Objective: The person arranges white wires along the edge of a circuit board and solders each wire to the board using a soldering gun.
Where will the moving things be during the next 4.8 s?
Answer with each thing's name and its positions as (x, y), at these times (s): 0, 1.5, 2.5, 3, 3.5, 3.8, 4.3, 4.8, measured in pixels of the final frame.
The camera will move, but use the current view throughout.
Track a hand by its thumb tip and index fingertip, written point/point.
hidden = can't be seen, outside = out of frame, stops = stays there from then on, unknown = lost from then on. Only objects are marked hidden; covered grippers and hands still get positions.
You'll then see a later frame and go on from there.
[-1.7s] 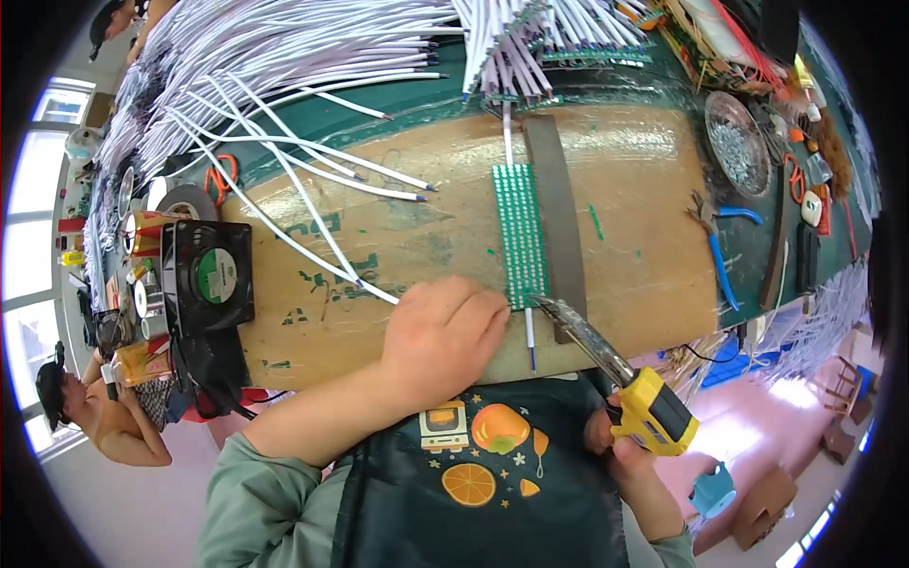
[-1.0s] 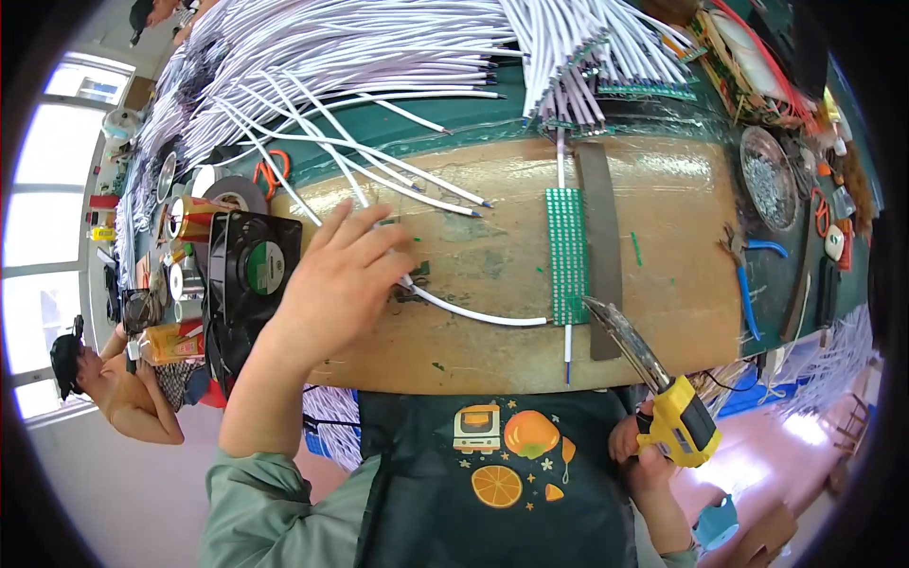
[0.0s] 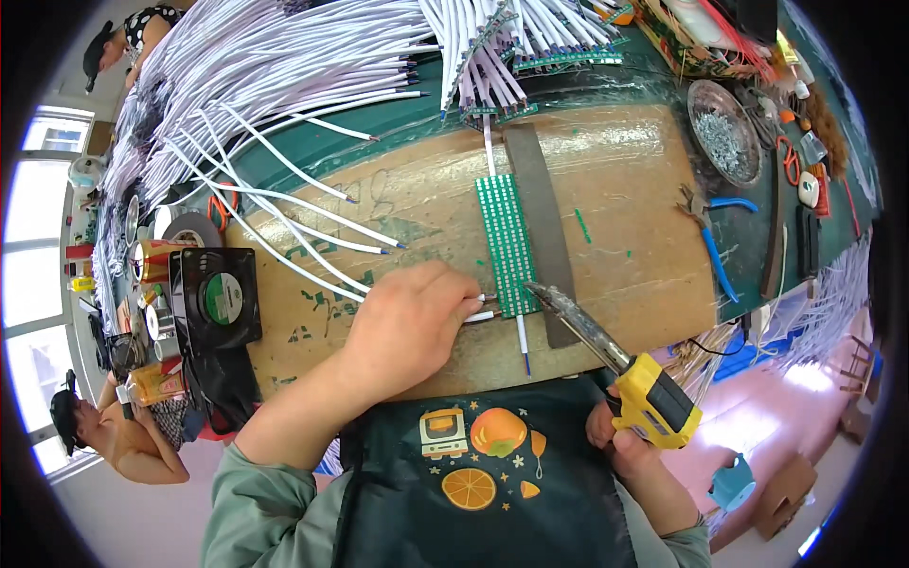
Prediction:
right hand: (618, 446)/(607, 382) (595, 442)/(593, 398) (601, 445)/(593, 388) (600, 443)/(592, 397) (609, 444)/(596, 385) (605, 441)/(595, 387) (613, 445)/(599, 391) (599, 444)/(595, 396)

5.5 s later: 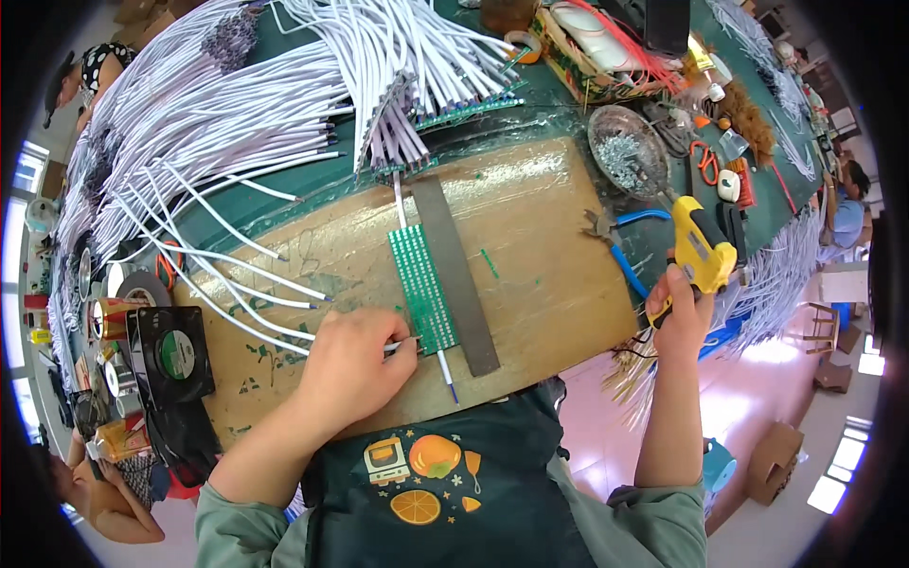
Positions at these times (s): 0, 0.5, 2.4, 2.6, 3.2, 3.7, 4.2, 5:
yellow soldering gun: (699, 244) (701, 238) (575, 402) (572, 401) stops
white wire: (232, 283) (232, 283) (265, 298) (267, 299) stops
left hand: (408, 344)/(396, 343) (408, 346)/(396, 343) (395, 330)/(399, 319) (394, 334)/(399, 321) (398, 332)/(396, 326) (402, 333)/(401, 328) stops
right hand: (675, 268)/(671, 254) (677, 262)/(673, 254) (537, 446)/(536, 419) (540, 441)/(537, 428) (532, 446)/(531, 427) (534, 446)/(533, 439) (542, 451)/(528, 402) (541, 447)/(529, 412)

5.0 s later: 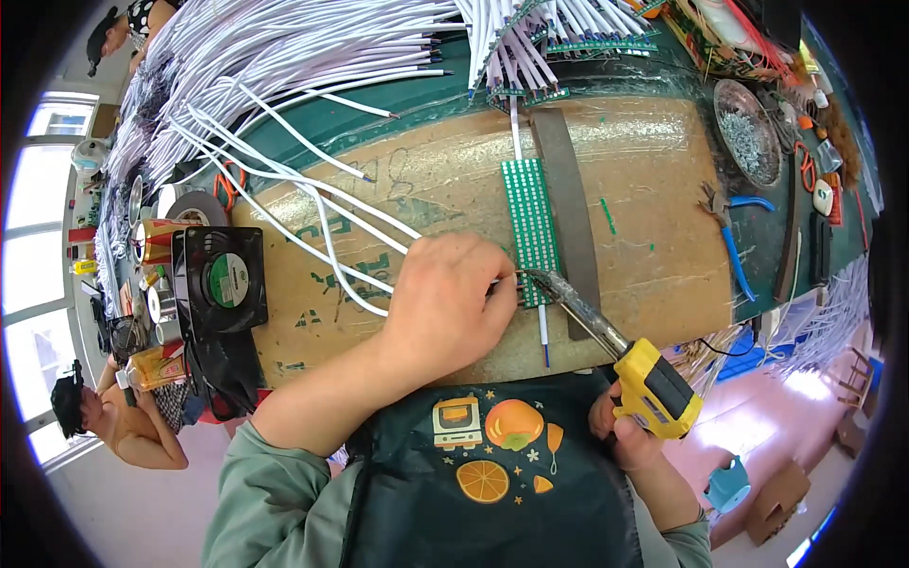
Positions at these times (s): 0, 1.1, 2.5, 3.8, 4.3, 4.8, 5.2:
yellow soldering gun: (652, 382) (653, 385) (654, 401) (654, 397) (650, 388) stops
white wire: (355, 222) (355, 221) (354, 220) (347, 240) stops
white wire: (330, 189) (330, 189) (330, 189) (324, 212) (338, 213) stops
left hand: (505, 281)/(498, 279) (502, 284)/(499, 278) (508, 283)/(505, 280) (500, 267)/(498, 254) (500, 263)/(490, 255) (504, 266)/(494, 261) (508, 266)/(498, 262)
right hand: (617, 430)/(608, 388) (616, 435)/(609, 373) (603, 443)/(610, 411) (604, 427)/(607, 428) (602, 422)/(604, 424) (602, 423)/(604, 424) (601, 426)/(603, 402)

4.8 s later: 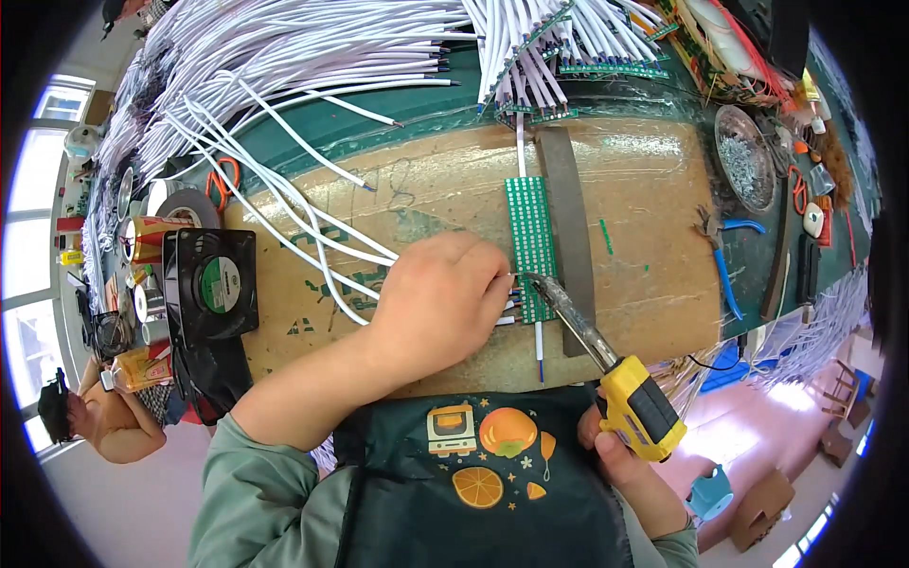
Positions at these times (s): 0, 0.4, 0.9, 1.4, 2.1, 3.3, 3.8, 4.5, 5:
white wire: (298, 141) (298, 141) (298, 141) (298, 141) (298, 141) (289, 142) (329, 191) (341, 193) (343, 194)
right hand: (592, 435)/(594, 436) (591, 438)/(593, 414) (589, 443)/(592, 395) (591, 437)/(588, 405) (604, 446)/(601, 382) (603, 441)/(603, 377) (600, 440)/(604, 383) (591, 423)/(592, 407) (586, 428)/(590, 389)

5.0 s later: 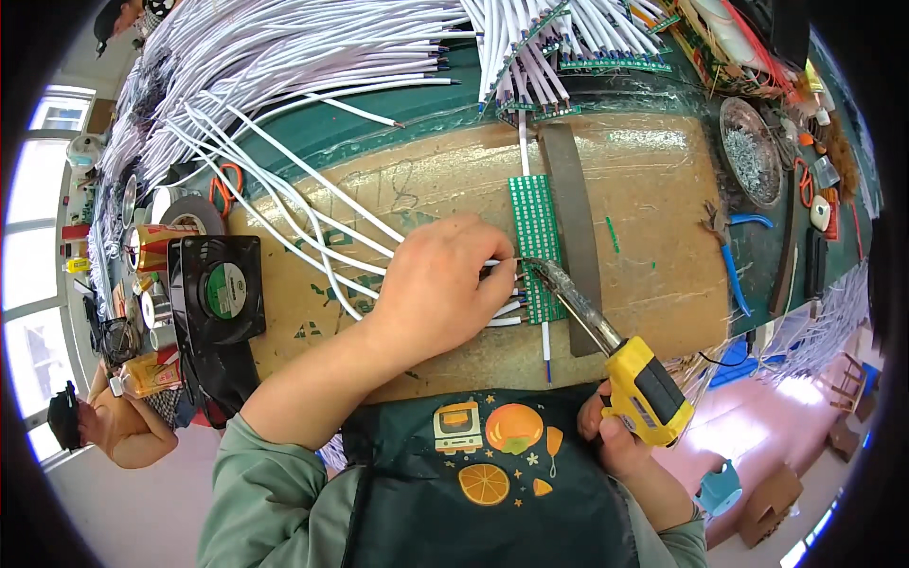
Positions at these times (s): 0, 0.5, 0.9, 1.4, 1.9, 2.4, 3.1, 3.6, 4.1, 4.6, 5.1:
white wire: (342, 92) (342, 92) (342, 92) (342, 92) (342, 92) (312, 100) (318, 199) (320, 195) (322, 192) stops
left hand: (507, 267)/(496, 261) (506, 267)/(495, 261) (505, 267)/(495, 259) (506, 267)/(497, 263) (465, 200)/(460, 186) (426, 88)/(419, 79) (490, 248)/(488, 242) (492, 254)/(491, 245) (489, 254)/(489, 244) (495, 252)/(490, 245) (497, 255)/(493, 248)
right hand: (593, 428)/(598, 387) (601, 425)/(599, 390) (605, 424)/(600, 386) (616, 430)/(612, 367) (620, 425)/(615, 364) (615, 428)/(615, 367) (612, 429)/(609, 364) (608, 428)/(606, 365) (607, 429)/(604, 365) (592, 426)/(596, 366) (592, 420)/(596, 365)

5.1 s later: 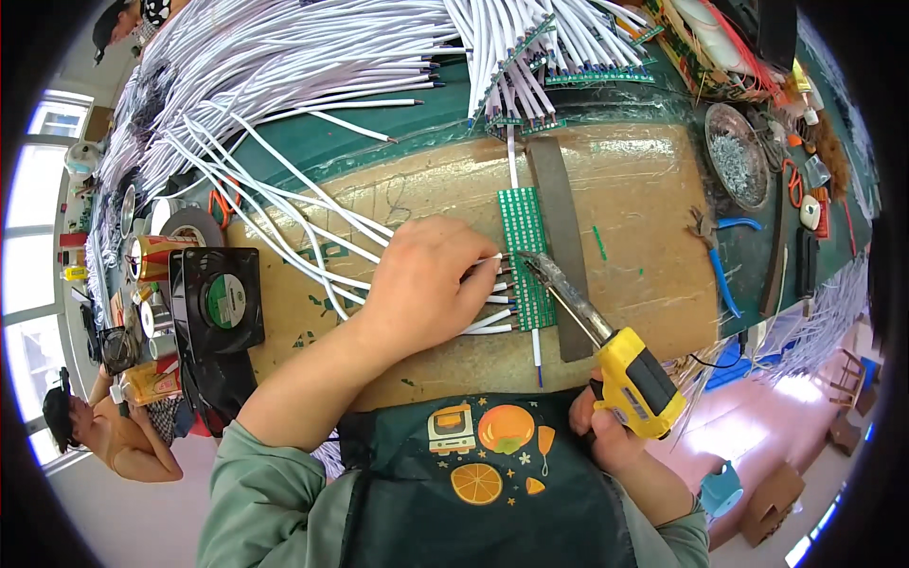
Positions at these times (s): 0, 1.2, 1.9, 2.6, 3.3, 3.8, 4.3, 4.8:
yellow soldering gun: (635, 376) (634, 370) (659, 373) (685, 342) (679, 345) (651, 355) (638, 366) (637, 363)
white wire: hidden hidden hidden (280, 115) (295, 157) (328, 187) (334, 187) (337, 184)
left hand: (488, 265)/(485, 259) (493, 267)/(489, 260) (494, 268)/(490, 261) (397, 99)/(389, 81) (436, 194)/(429, 186) (487, 246)/(479, 240) stops
right hand: (585, 423)/(588, 370) (592, 414)/(587, 372) (616, 419)/(612, 356) (649, 382)/(642, 326) (639, 391)/(633, 329) (612, 426)/(604, 364) (597, 424)/(596, 370) (587, 420)/(590, 352)

